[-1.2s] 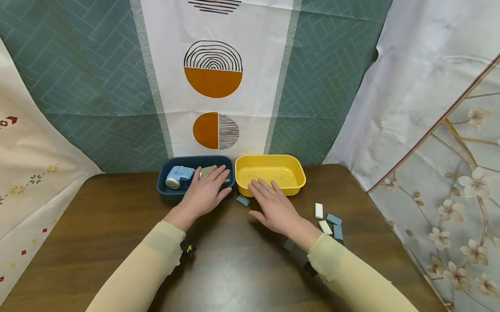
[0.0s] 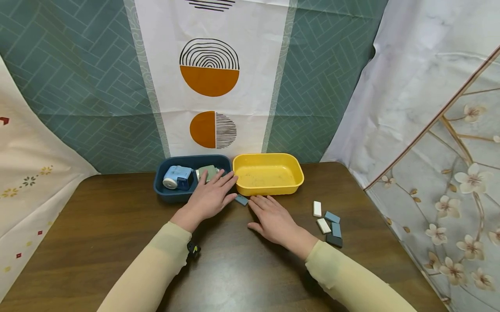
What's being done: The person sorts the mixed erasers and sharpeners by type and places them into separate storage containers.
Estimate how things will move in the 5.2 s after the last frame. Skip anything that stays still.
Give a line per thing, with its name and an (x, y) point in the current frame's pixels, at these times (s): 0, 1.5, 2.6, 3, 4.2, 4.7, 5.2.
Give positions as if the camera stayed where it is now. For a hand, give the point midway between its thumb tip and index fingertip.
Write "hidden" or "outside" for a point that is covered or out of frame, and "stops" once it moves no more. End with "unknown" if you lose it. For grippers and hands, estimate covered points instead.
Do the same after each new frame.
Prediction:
blue rectangular eraser: (241, 199) (241, 199) (244, 206) (243, 206) (250, 208) (259, 199) (266, 184)
right hand: (246, 214) (244, 219) (244, 214) (244, 211) (254, 212) (264, 203) (269, 188)

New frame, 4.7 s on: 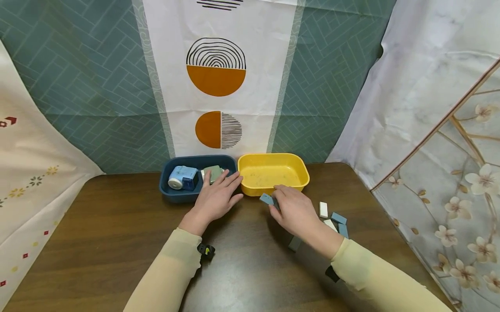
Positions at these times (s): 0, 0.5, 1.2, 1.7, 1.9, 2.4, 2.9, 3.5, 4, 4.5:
blue rectangular eraser: (266, 199) (273, 185) (271, 176) (266, 173) (263, 171) (257, 172) (256, 172) (255, 172) (254, 173) (253, 182)
right hand: (270, 204) (276, 189) (273, 179) (267, 175) (264, 174) (259, 175) (257, 175) (255, 175) (255, 175) (253, 171)

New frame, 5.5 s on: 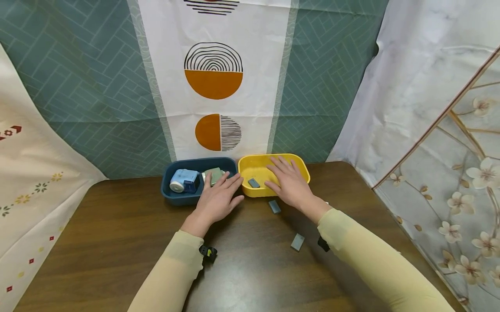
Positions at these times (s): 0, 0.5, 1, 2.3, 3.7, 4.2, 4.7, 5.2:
right hand: (264, 175) (276, 182) (298, 190) (315, 211) (298, 237) (296, 239) (296, 241) (296, 243)

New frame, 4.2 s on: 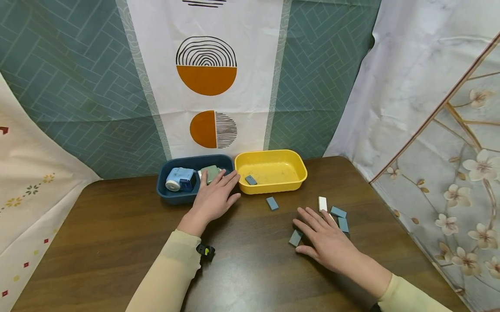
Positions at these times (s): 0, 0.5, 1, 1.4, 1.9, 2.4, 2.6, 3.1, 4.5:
grey-green rectangular eraser: (295, 238) (295, 238) (295, 238) (296, 238) (296, 238) (296, 235) (296, 234) (296, 228) (287, 197)
right hand: (293, 235) (294, 238) (294, 240) (294, 240) (294, 240) (294, 237) (294, 236) (295, 230) (286, 200)

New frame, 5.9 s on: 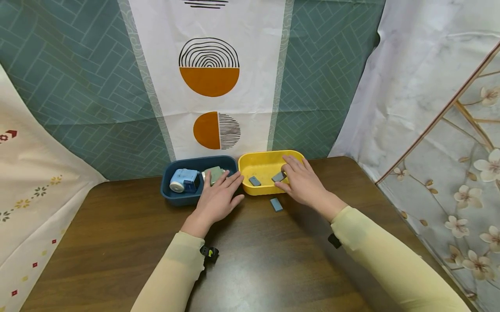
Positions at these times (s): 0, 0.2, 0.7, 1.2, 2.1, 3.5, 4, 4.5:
grey-green rectangular eraser: (278, 178) (276, 174) (273, 172) (273, 171) (272, 169) (271, 181) stops
right hand: (278, 180) (276, 177) (273, 174) (272, 173) (272, 172) (269, 167) (270, 169) (270, 176)

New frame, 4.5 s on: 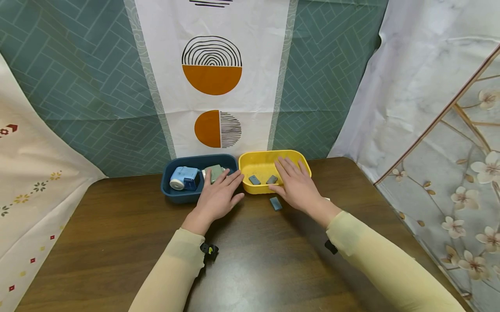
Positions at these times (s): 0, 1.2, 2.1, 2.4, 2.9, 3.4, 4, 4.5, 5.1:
right hand: (271, 175) (274, 197) (277, 208) stops

